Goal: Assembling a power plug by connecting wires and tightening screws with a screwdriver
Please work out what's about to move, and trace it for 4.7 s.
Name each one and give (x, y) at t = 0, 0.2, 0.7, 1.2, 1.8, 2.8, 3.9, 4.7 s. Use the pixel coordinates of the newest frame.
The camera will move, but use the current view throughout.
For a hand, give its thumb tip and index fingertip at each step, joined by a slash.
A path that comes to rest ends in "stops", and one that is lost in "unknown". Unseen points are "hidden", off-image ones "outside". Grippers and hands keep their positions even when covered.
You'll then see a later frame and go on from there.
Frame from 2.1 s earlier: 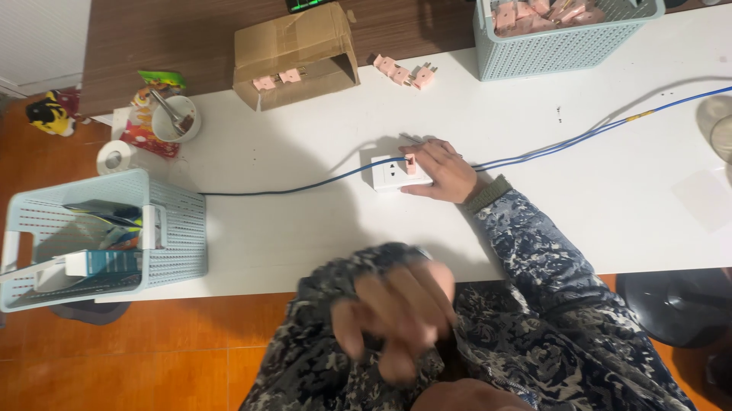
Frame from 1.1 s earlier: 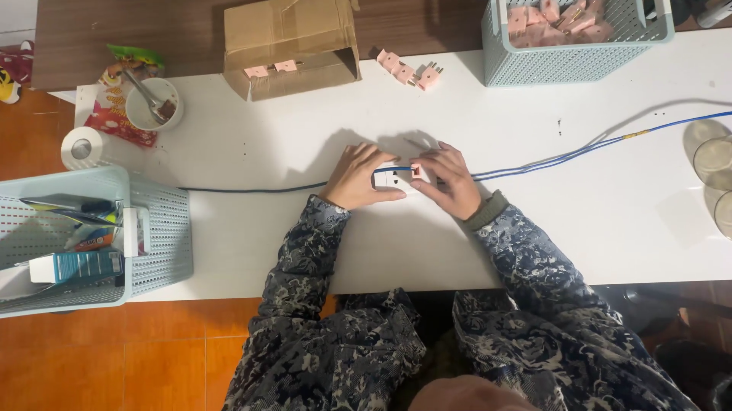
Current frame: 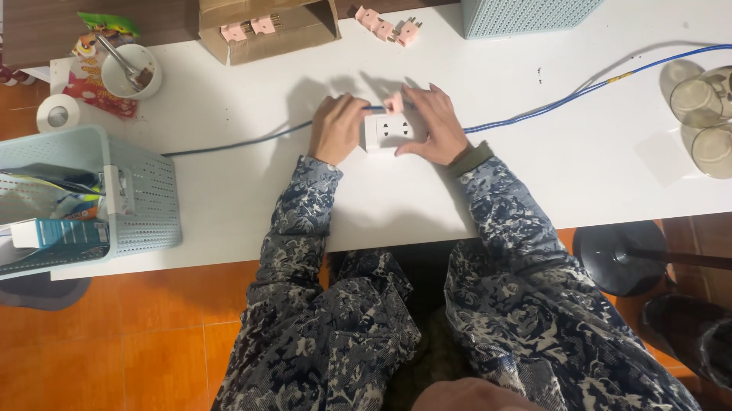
pink plug body: (393, 104) (364, 85) (363, 85) (365, 83) (405, 115) (392, 127) stops
white socket box: (391, 130) (392, 130) (438, 62) (446, 59) stops
clear-handled tester screwdriver: hidden hidden (420, 108) (419, 107) (431, 96) (402, 137) (432, 106) (419, 111)
blue plug cable: (272, 136) (258, 130) (257, 124) (258, 123) (276, 129) (267, 122) (272, 145) (270, 147)
left hand: (369, 111)/(371, 109) (336, 93)/(342, 88) (338, 93)/(342, 90) (342, 93)/(345, 90) (384, 115)/(388, 116) (391, 133)/(389, 122) (403, 136)/(405, 114) (402, 138)/(401, 116)
right hand: (392, 154)/(402, 87) (392, 154)/(395, 103) (428, 85)/(442, 39) (413, 118)/(424, 101) (414, 109)/(400, 107) (400, 135)/(404, 128) (443, 100)/(437, 100) (408, 117)/(424, 104)

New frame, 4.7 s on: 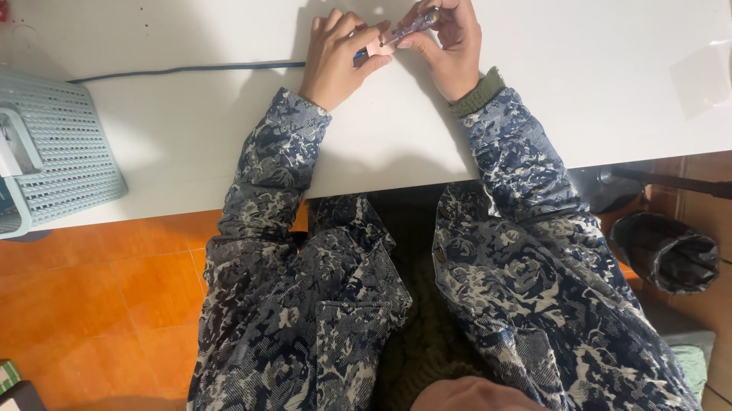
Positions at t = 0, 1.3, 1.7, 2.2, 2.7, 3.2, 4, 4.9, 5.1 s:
pink plug body: (380, 46) (384, 47) (378, 47) (382, 49) (385, 46) (380, 46) (385, 43) (384, 32) (378, 40)
clear-handled tester screwdriver: (413, 26) (399, 29) (388, 36) (396, 35) (400, 29) (394, 33) (404, 14) outside outside
left hand: (389, 57)/(388, 25) (388, 55)/(384, 38) (385, 60)/(379, 48) (382, 61)/(376, 45) (382, 62)/(374, 48) (384, 60)/(376, 46) (382, 58)/(375, 41) (371, 48)/(380, 34) (367, 30)/(377, 9)
right hand: (397, 34)/(420, 14) (391, 26)/(389, 15) (381, 46)/(374, 21) (387, 42)/(378, 9) (396, 32)/(383, 6) (385, 37)/(382, 9) (407, 22)/outside outside outside/(464, 1)

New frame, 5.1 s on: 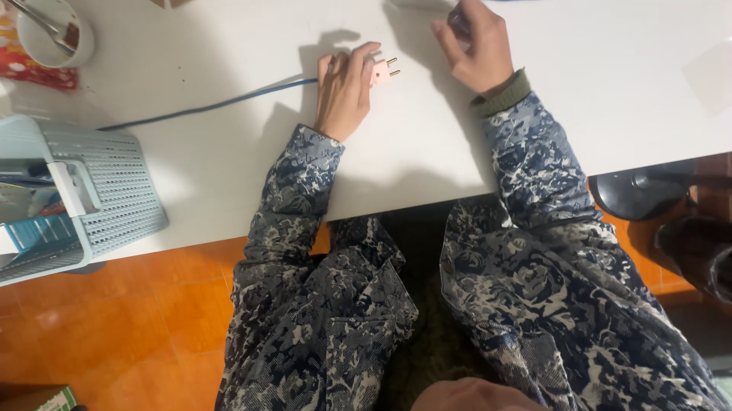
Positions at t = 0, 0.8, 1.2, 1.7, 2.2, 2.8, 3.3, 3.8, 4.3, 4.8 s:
pink plug body: (379, 72) (342, 48) (343, 48) (354, 60) (376, 85) (377, 89) (380, 85) stops
clear-handled tester screwdriver: (457, 21) (438, 82) (423, 88) (431, 71) (432, 77) (436, 60) (425, 57) (412, 54) (410, 55) (398, 59)
blue plug cable: (234, 99) (215, 94) (216, 93) (220, 94) (229, 113) stops
left hand: (368, 64)/(375, 46) (319, 40)/(324, 27) (321, 38)/(325, 22) (336, 47)/(347, 39) (368, 73)/(372, 61) (380, 111)/(373, 61) (386, 92)/(382, 75) (387, 89)/(386, 74) (388, 90)/(383, 78) (390, 92)/(381, 82)
right hand: (440, 20)/(452, 30) (397, 83)/(386, 77) (379, 83)/(374, 82) (386, 67)/(378, 64) (378, 101)/(382, 71) (397, 65)/(400, 48) unknown

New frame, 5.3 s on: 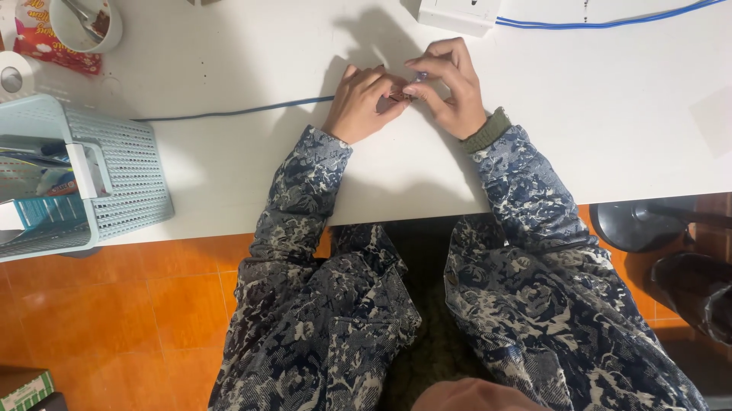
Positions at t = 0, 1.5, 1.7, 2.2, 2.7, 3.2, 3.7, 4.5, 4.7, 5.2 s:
clear-handled tester screwdriver: (419, 80) (489, 59) (466, 67) (447, 81) stops
small pink wire clamp: hidden (409, 67) (407, 61) (394, 64) stops
left hand: (407, 100)/(400, 88) (407, 76)/(410, 64) (410, 76)/(408, 50) (394, 115)/(392, 99) (394, 109)/(395, 102) stops
right hand: (407, 85)/(409, 63) (444, 56)/(456, 54) (435, 56)/(438, 58) (403, 89)/(410, 85) (404, 93)/(410, 83) (402, 94)/(403, 79) (406, 92)/(407, 84) (400, 88)/(408, 74) stops

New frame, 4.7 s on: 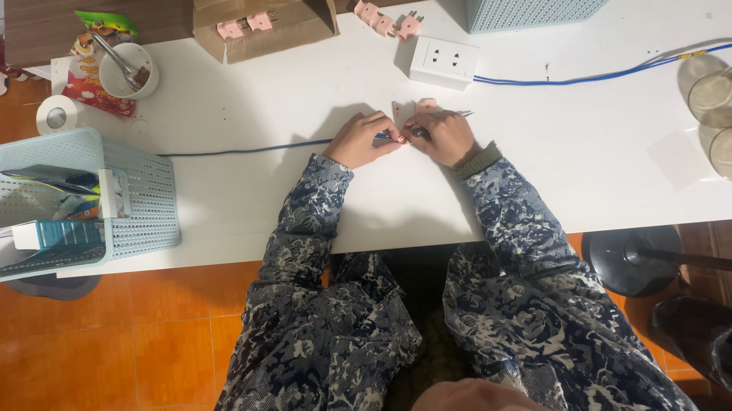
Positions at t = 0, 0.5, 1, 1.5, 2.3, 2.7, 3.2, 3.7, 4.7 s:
left hand: (396, 145)/(395, 139) (395, 145)/(394, 140) (395, 146)/(394, 140) (394, 147)/(393, 140) (394, 145)/(393, 140) (395, 147)/(394, 140) (395, 146)/(394, 139) (396, 147)/(394, 140) (397, 150)/(394, 123)

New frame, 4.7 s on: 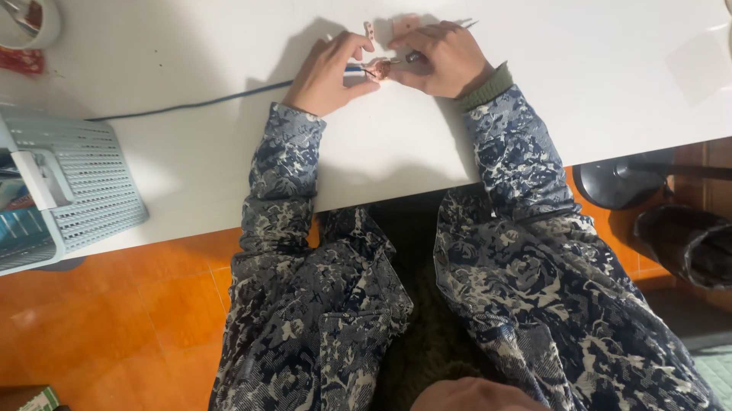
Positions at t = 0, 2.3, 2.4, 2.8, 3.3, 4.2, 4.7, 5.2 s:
clear-handled tester screwdriver: (435, 45) hidden (405, 42) (405, 41) (398, 50) (401, 44) (402, 46) (424, 20)
blue plug cable: (226, 98) (240, 90) (240, 89) (239, 90) (234, 93) stops
left hand: (374, 86)/(368, 51) (392, 70)/(378, 63) (391, 70)/(375, 66) (392, 71)/(376, 65) (389, 79)/(373, 64) (387, 78)/(371, 66) (388, 77)/(371, 67) (388, 82)/(378, 62)

